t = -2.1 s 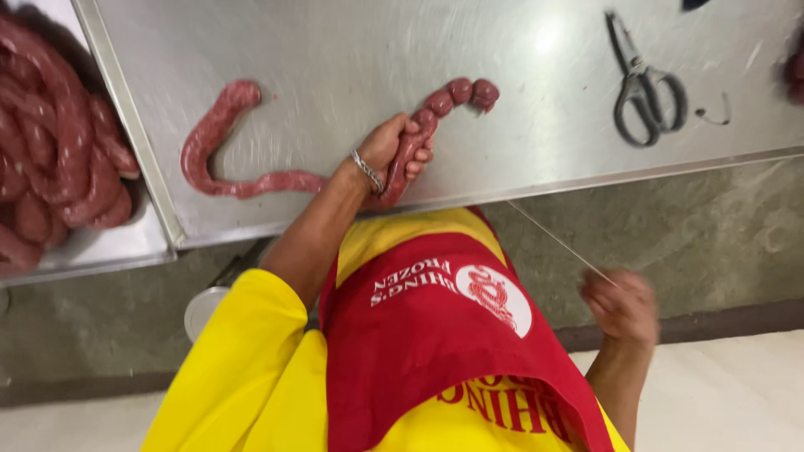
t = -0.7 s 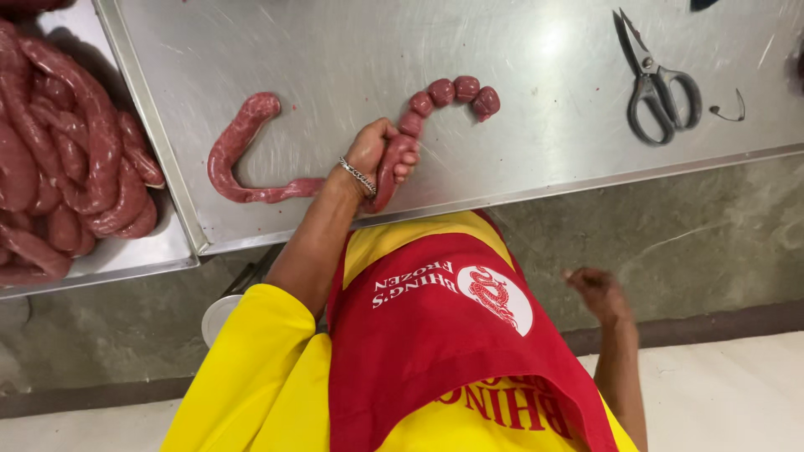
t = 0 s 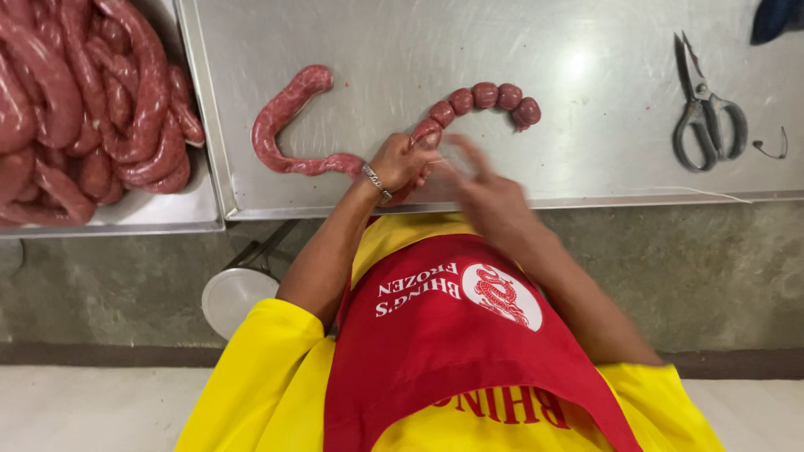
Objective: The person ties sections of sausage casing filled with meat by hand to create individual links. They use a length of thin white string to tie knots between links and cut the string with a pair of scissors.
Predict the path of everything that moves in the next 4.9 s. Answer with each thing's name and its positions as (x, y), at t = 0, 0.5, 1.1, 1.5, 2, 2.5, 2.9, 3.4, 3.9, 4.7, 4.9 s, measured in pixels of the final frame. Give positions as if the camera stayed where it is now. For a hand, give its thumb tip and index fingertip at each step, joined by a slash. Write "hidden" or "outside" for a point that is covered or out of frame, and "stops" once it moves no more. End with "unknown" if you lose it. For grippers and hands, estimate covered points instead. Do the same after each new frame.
meat-filled sausage casing: (320, 164) (316, 168) (324, 168) (324, 158) (325, 174) (323, 166) (317, 159) (319, 165) (318, 172) (347, 167) (341, 173)
chain of tied sausage links: (484, 95) (478, 86) (487, 83) (490, 81) (479, 86) (500, 80) (492, 80) (505, 74) (502, 85) (537, 85) (543, 83)
thin white string: (603, 190) (613, 279) (515, 176) (552, 210) (600, 255) (509, 171) (568, 209) (663, 270) (628, 241) (581, 225) (660, 277)
left hand: (432, 137)/(432, 154) (424, 143)/(429, 157) (441, 154)/(447, 169) (439, 145)/(442, 157) (439, 136)/(441, 145) (463, 153)/(455, 166) (451, 129)/(464, 151) (452, 135)/(455, 147) (448, 144)/(451, 155) (488, 140)/(488, 149) (487, 140)/(489, 148)
right hand: (468, 196)/(434, 170) (585, 304)/(575, 299) (600, 145)/(628, 105) (525, 204)/(521, 170) (610, 291)/(607, 292) (581, 135)/(603, 90) (503, 178)/(480, 125) (589, 283)/(579, 277) (699, 232)/(692, 222) (583, 245)/(586, 217) (623, 298)/(617, 286)

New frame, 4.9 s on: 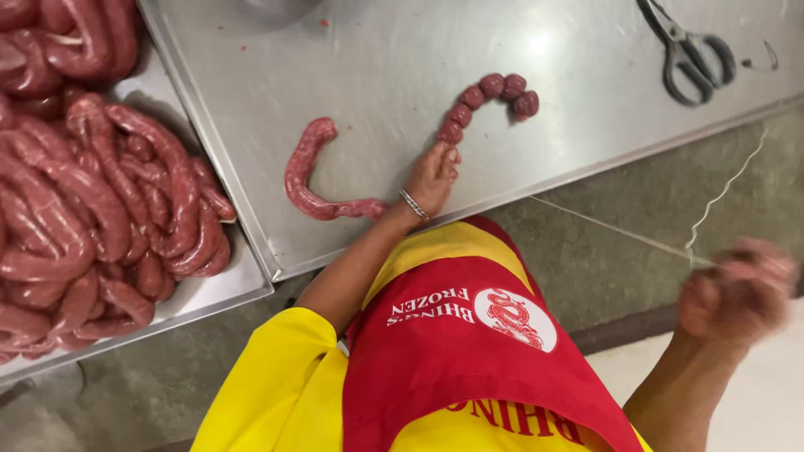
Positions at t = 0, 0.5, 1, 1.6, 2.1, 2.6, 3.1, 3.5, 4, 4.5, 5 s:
meat-filled sausage casing: (329, 211) (333, 196) (323, 204) (350, 214) (353, 207) (341, 205) (353, 201) (356, 199) (358, 204) (357, 200) (347, 196)
chain of tied sausage links: (490, 87) (489, 73) (460, 91) (494, 92) (550, 75) (542, 75) (527, 76) (499, 104) (504, 87) (484, 82) (495, 83)
thin white string: (647, 240) (709, 223) (561, 189) (503, 160) (589, 196) (655, 287) (619, 216) (638, 156) (646, 151) (671, 199) (667, 249)
left hand: (454, 151)/(459, 157) (436, 126)/(439, 130) (410, 208)/(385, 200) (449, 166)/(439, 161) (459, 144)/(456, 165) (448, 139)/(454, 154) (446, 163)/(450, 146) (439, 151)/(444, 170) (452, 156)/(456, 165) (430, 153)/(437, 174) (416, 140)/(428, 147)
right hand: (616, 270)/(608, 259) (632, 262)/(638, 272) (577, 182)/(600, 145) (536, 92)/(526, 31) (499, 210)/(474, 179) (622, 306)/(612, 307) (717, 182)/(710, 185) (455, 180)/(421, 150) (461, 206)/(414, 189) (757, 207)/(747, 226) (647, 270)/(644, 273)

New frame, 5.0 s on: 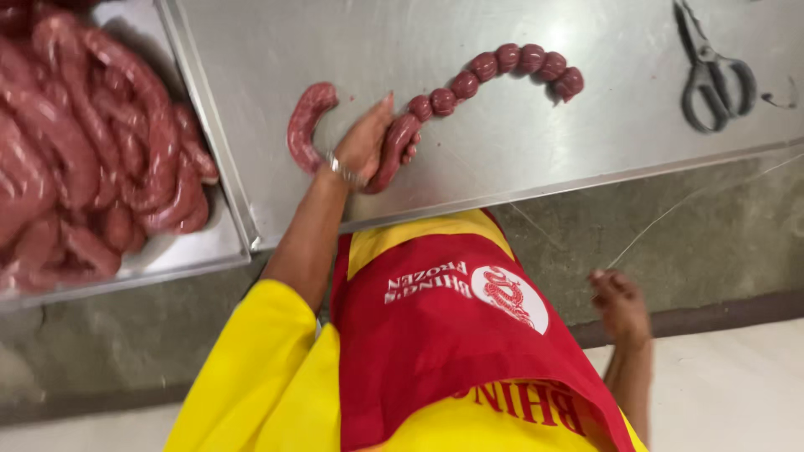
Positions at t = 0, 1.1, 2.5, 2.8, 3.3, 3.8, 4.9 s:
meat-filled sausage casing: (314, 163) (326, 156) (338, 161) (338, 167) (334, 157) (355, 172) (344, 158)
chain of tied sausage links: (485, 67) (479, 61) (511, 42) (494, 63) (499, 65) (512, 64) (502, 47)
thin white string: (618, 259) (617, 233) hidden hidden hidden hidden (692, 199)
left hand: (395, 113)/(407, 123) (394, 131)/(401, 148) (418, 134)/(417, 151) (417, 131)/(420, 154) (411, 128)/(421, 144) (421, 162)/(412, 151) (401, 131)/(407, 153)
right hand: (597, 276)/(594, 278) (584, 265)/(573, 257) (433, 146)/(401, 110) (584, 214)/(576, 205) (561, 277)/(566, 289) (616, 175)/(639, 153) (731, 207)/(712, 216)

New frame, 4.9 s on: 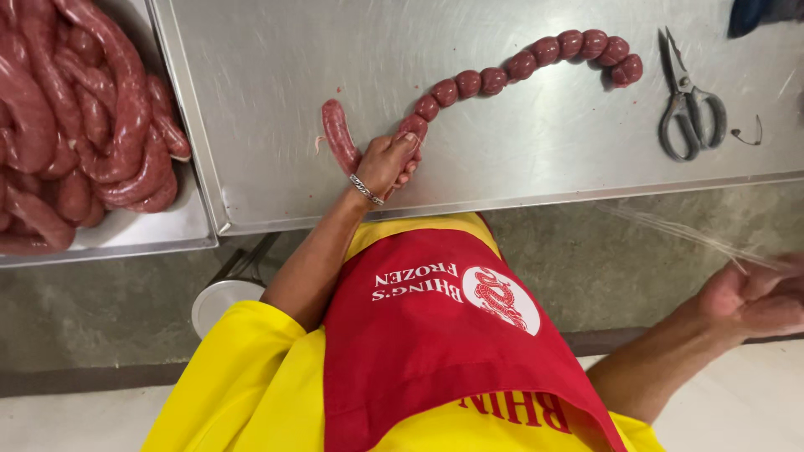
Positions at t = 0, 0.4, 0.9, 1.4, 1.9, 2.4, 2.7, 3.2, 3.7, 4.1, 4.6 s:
meat-filled sausage casing: (349, 158) (385, 167) (348, 169) (346, 149) (341, 149) (378, 163) (384, 188) (351, 150) (348, 135) (344, 140) (348, 153)
chain of tied sausage links: (520, 67) (516, 77) (522, 77) (490, 67) (509, 49) (521, 41) (511, 61) (501, 81) (511, 52) (509, 47) (509, 56)
thin white string: (685, 232) (636, 174) (585, 112) (541, 60) (453, 179) (571, 275) (552, 267) (648, 186) (621, 215) (629, 245) (622, 245)
left hand: (411, 137)/(414, 160) (396, 139)/(407, 156) (406, 168)/(395, 152) (404, 144)/(394, 146) (391, 135)/(394, 162) (388, 137)/(383, 146) (392, 144)/(390, 155) (399, 147)/(405, 163) (391, 140)/(396, 151) (386, 141)/(391, 149) (395, 154)/(403, 168)
right hand: (719, 244)/(702, 250) (553, 296)/(557, 307) (622, 203)/(630, 186) (558, 53)/outside (496, 190)/(490, 172) (572, 305)/(564, 312) (595, 285)/(588, 288) (510, 77)/(523, 56) (654, 229)/(652, 217) (591, 271)/(591, 274) (569, 100)/(606, 55)

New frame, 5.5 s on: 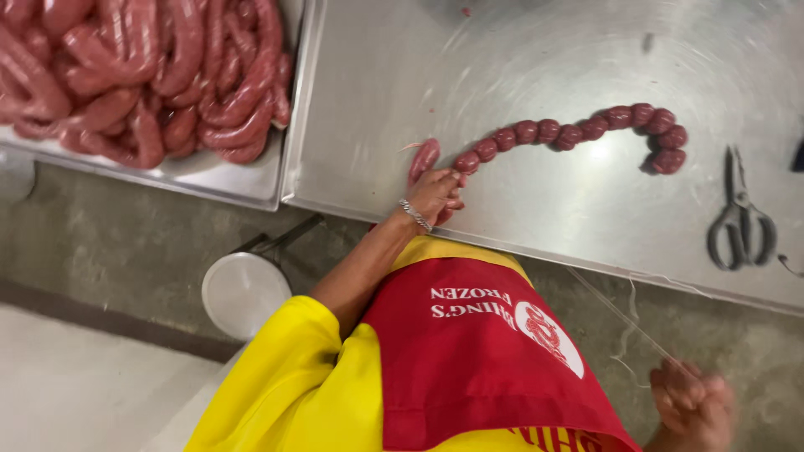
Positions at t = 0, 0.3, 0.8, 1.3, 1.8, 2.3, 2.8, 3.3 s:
meat-filled sausage casing: (423, 162) (414, 164) (418, 163) (415, 167) (396, 167) (396, 170) (414, 164) (418, 169)
chain of tied sausage links: (590, 129) (577, 127) (575, 123) (575, 125) (544, 129) (517, 144) (546, 140) (551, 141)
thin white string: (628, 320) (626, 289) (623, 262) (591, 288) (555, 329) (500, 234) (502, 227) (467, 226)
black-handled scissors: (740, 213) (740, 213) (740, 213) (740, 213) (740, 213) (709, 221) (654, 242) (517, 228)
left hand: (456, 171)/(457, 183) (455, 178)/(458, 192) (458, 179)/(459, 191) (470, 169)/(468, 185) (443, 161)/(443, 175) (442, 185)/(449, 179) (447, 177)/(456, 180) (454, 188)/(461, 193)
right hand: (631, 344)/(630, 350) (686, 308)/(676, 304) (475, 194)/(474, 153) (625, 313)/(620, 295) (595, 365)/(592, 372) (675, 252)/(708, 236) (625, 251)/(626, 234) (514, 254)/(510, 244)

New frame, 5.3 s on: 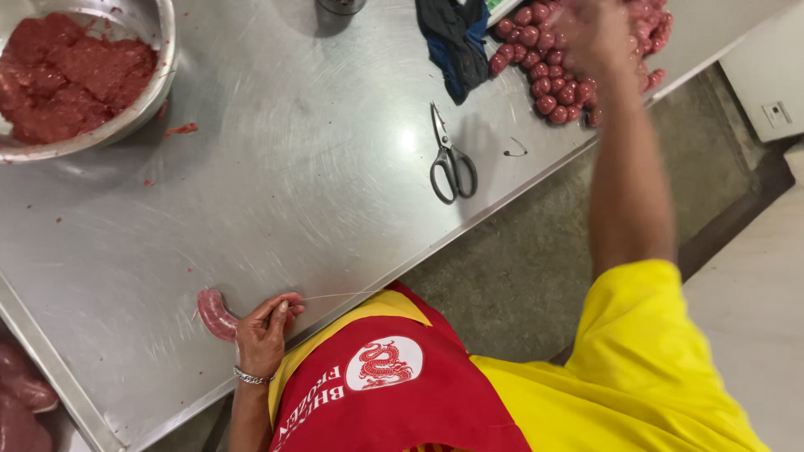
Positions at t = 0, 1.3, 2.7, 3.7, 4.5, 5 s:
meat-filled sausage casing: (221, 321) (265, 292) (264, 293) (261, 297) (242, 268) (237, 274)
thin white string: (345, 295) (410, 276) (323, 300) (410, 240) (333, 260) (324, 260)
left hand: (286, 303)/(296, 295) (327, 278)/(331, 270) (330, 282)/(325, 258) (323, 271)/(324, 252) (233, 264)/(259, 260) (223, 291)/(254, 273)
right hand: (539, 46)/(540, 15) (347, 320)/(356, 313) (326, 306)/(320, 295) (469, 215)/(472, 219) (286, 312)/(276, 276) (299, 318)/(303, 315)

